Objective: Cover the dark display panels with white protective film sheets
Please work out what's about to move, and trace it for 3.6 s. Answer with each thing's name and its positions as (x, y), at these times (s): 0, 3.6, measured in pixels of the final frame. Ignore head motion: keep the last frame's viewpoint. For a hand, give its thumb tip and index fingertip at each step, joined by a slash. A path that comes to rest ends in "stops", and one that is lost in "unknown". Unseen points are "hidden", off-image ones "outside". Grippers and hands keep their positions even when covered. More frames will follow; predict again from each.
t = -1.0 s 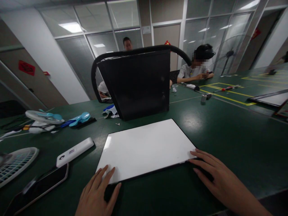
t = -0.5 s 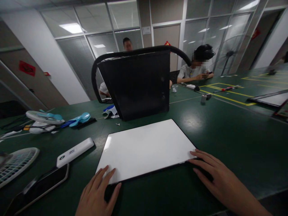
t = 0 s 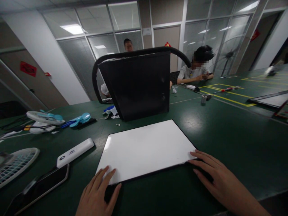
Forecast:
opaque white film sheet: (145, 149) (235, 135)
translucent film sheet: (145, 149) (235, 135)
left hand: (117, 185)/(114, 170) (208, 128)/(203, 129)
right hand: (195, 171)/(188, 161) (243, 170)/(231, 146)

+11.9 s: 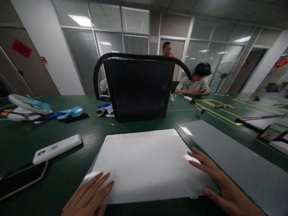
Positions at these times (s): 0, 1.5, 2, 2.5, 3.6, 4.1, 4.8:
translucent film sheet: (234, 159) (234, 159) hidden hidden (143, 158) stops
translucent film sheet: (144, 164) (145, 157) (145, 157) hidden hidden hidden hidden

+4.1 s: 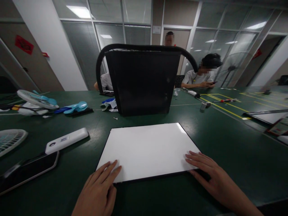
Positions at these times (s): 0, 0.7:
left hand: (112, 183)/(121, 167) (109, 180)/(113, 160)
right hand: (192, 172)/(184, 160) (197, 162)/(197, 149)

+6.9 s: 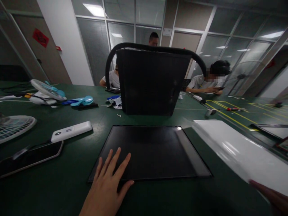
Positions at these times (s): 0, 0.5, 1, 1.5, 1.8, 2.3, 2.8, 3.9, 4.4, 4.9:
translucent film sheet: (204, 151) (146, 150) (149, 149) stops
left hand: (129, 177)/(131, 155) (125, 178)/(128, 167) (129, 179)/(128, 167) (129, 179)/(128, 168) (129, 178)/(128, 167) (129, 179)/(128, 167) (129, 179)/(128, 168) (129, 178)/(126, 165) (128, 179)/(122, 163) (127, 174)/(117, 151)

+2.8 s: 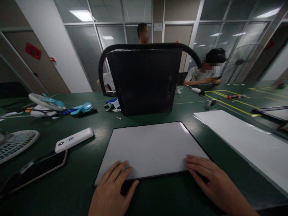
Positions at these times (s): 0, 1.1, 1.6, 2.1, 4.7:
opaque white film sheet: (243, 139) (243, 139) (243, 139) (243, 139) (188, 150)
translucent film sheet: (243, 139) (243, 139) hidden hidden (145, 152)
left hand: (134, 180)/(132, 169) (133, 179)/(130, 166) (132, 180)/(126, 165) (131, 176)/(117, 154) (123, 173)/(121, 155)

